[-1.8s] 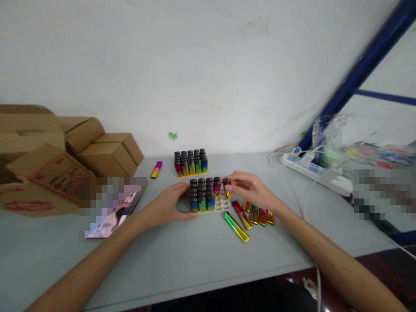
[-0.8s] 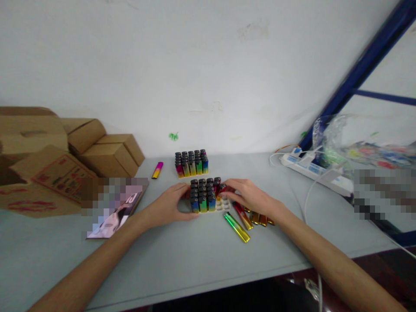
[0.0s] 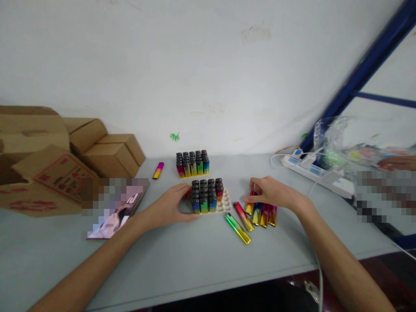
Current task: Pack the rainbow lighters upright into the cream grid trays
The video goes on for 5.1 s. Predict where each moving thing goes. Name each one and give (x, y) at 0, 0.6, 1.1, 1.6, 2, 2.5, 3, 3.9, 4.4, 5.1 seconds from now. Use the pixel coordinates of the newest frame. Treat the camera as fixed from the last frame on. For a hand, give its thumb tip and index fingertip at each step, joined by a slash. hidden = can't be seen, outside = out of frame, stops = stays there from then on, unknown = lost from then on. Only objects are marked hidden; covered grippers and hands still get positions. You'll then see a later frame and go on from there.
red and gold lighter: (251, 201) (246, 184) (248, 178) (251, 177) (250, 178) (239, 178) (226, 195) (221, 197) stops
red and gold lighter: (243, 217) (243, 217) (243, 217) (243, 217) (243, 217) (243, 217) (243, 217) (243, 217) (244, 210) (247, 181)
right hand: (243, 201)/(253, 196) (241, 173)/(236, 176) (246, 165)/(245, 186) (246, 168)/(251, 183) (245, 170)/(250, 184) (236, 171)/(230, 176) (226, 194)/(227, 190) (230, 197)/(238, 195) (234, 207)/(240, 209) (243, 175)/(237, 177)

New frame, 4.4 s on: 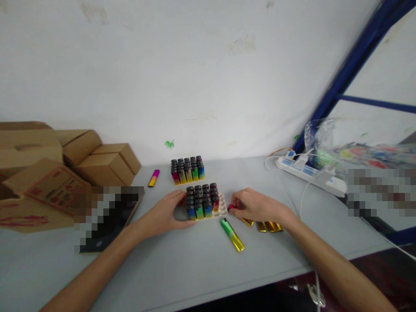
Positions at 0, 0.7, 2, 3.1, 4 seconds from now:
red and gold lighter: (239, 214) (239, 186) (234, 186) (218, 206) (216, 208)
right hand: (230, 212)/(236, 213) (236, 180)/(231, 182) (229, 183)/(227, 188) (219, 212)/(219, 203) (228, 238)/(236, 232)

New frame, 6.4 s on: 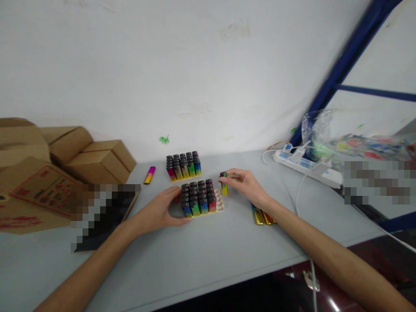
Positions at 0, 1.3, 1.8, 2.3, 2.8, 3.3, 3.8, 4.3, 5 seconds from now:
green and gold lighter: (224, 183) (217, 187) stops
pink and gold lighter: (273, 219) (273, 219) (265, 213) (245, 199) (241, 184) (233, 179) (241, 176) (243, 175) (228, 179)
blue and gold lighter: (257, 215) (257, 215) (249, 208) (231, 196) stops
pink and gold lighter: (266, 218) (266, 218) (258, 212) (237, 201) stops
right hand: (221, 180)/(221, 179) (256, 190)/(265, 185) (239, 205)/(255, 199) (227, 191)/(233, 183) (233, 170)/(235, 178) (223, 180)/(233, 189) (233, 177)/(238, 185) (233, 176)/(233, 182) (225, 177)/(221, 177)

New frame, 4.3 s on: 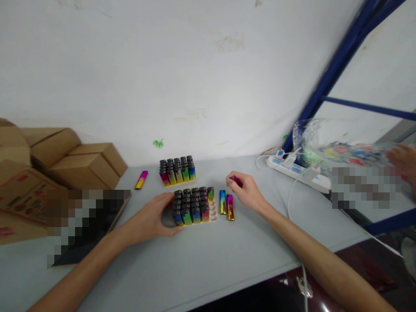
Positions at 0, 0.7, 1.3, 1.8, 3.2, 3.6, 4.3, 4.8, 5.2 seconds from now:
pink and gold lighter: (237, 181) (223, 185) (215, 195) (212, 198) stops
blue and gold lighter: (222, 202) (222, 202) (222, 202) (222, 202) (214, 193) (213, 194) (225, 179) (231, 175) (233, 182)
right hand: (227, 181)/(228, 187) (220, 183)/(215, 183) (214, 196)/(215, 191) (212, 201)/(217, 198) (214, 209)/(209, 181) (213, 213)/(206, 181) (224, 186)/(221, 164) (225, 176)/(227, 179) (230, 171)/(238, 189)

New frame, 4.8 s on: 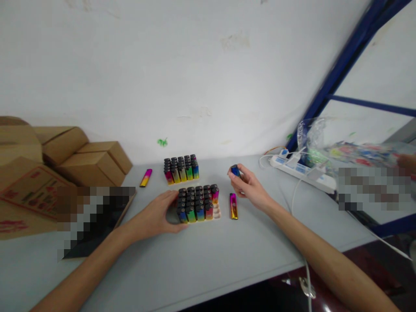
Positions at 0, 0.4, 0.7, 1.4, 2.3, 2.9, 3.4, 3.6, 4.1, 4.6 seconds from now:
blue and gold lighter: (235, 173) (237, 180) (236, 180) (237, 177) (219, 196) (217, 198) stops
right hand: (229, 174)/(230, 178) (234, 170)/(241, 188) (233, 171)/(239, 188) (236, 165)/(224, 171) (220, 200)/(221, 190) (222, 200)/(219, 195) (221, 199)/(221, 193) (222, 200)/(221, 194) (218, 203)/(210, 194) (222, 202)/(216, 196)

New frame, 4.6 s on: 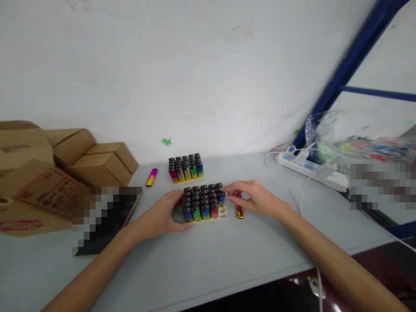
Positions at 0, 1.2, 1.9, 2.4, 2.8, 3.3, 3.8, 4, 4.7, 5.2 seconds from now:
pink and gold lighter: (239, 207) (242, 176) (250, 174) (248, 175) (238, 176) (227, 200) (222, 202) stops
left hand: (191, 224)/(189, 200) (189, 223)/(190, 201) (188, 221)/(187, 199) (189, 222)/(188, 198) (192, 222)/(188, 204) (193, 223)/(187, 206) (193, 225)/(189, 205) (181, 220)/(185, 188) (159, 170)/(150, 163) (157, 170)/(153, 169)
right hand: (227, 201)/(221, 195) (238, 174)/(235, 176) (240, 172)/(249, 183) (238, 174)/(247, 184) (235, 174)/(232, 178) (226, 201)/(227, 195) (223, 208)/(226, 200) (221, 210)/(227, 202) (227, 191)/(233, 193) (229, 188)/(235, 193)

